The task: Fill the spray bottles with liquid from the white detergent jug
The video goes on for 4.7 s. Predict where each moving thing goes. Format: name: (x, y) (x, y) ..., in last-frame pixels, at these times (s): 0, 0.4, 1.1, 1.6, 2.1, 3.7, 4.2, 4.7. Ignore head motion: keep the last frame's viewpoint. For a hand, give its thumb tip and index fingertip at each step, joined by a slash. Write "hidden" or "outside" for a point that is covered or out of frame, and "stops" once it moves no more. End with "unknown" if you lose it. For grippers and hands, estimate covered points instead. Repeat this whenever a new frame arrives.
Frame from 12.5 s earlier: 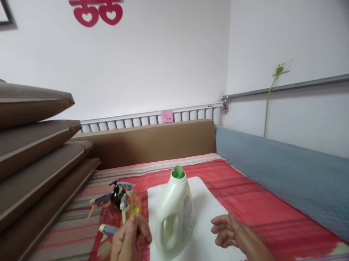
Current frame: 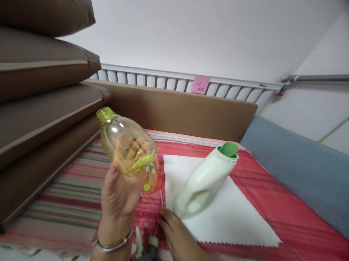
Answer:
white detergent jug: (207, 181) (207, 181) (207, 181) (207, 181) (207, 181) hidden (258, 213) hidden
yellow translucent spray bottle: (128, 145) (130, 145) (173, 160) (199, 198) (164, 171) (191, 196) stops
left hand: (113, 159)/(122, 138) (117, 156)/(123, 136) (182, 175)/(163, 145) (215, 216)/(191, 166) (167, 161)/(153, 146) (197, 193)/(195, 183) (197, 195)/(196, 185) (199, 195)/(198, 186)
right hand: (166, 232)/(157, 220) (157, 240)/(160, 236) (181, 202)/(179, 184) (193, 225)/(203, 175) (207, 213)/(198, 196) unknown

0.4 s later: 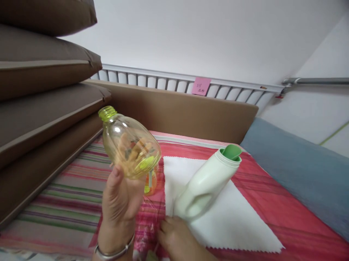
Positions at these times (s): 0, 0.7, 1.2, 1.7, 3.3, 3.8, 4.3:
white detergent jug: (209, 183) (209, 183) (209, 183) (209, 183) hidden (261, 217) hidden
yellow translucent spray bottle: (131, 146) (174, 161) (201, 201) (165, 173) (191, 198) stops
left hand: (117, 157)/(123, 136) (183, 177)/(165, 145) (219, 221)/(193, 168) (169, 163)/(154, 146) (198, 195)/(196, 185) (198, 197)/(197, 187) (200, 197)/(199, 188)
right hand: (156, 242)/(159, 238) (181, 205)/(179, 185) (195, 230)/(204, 178) (209, 216)/(199, 198) unknown

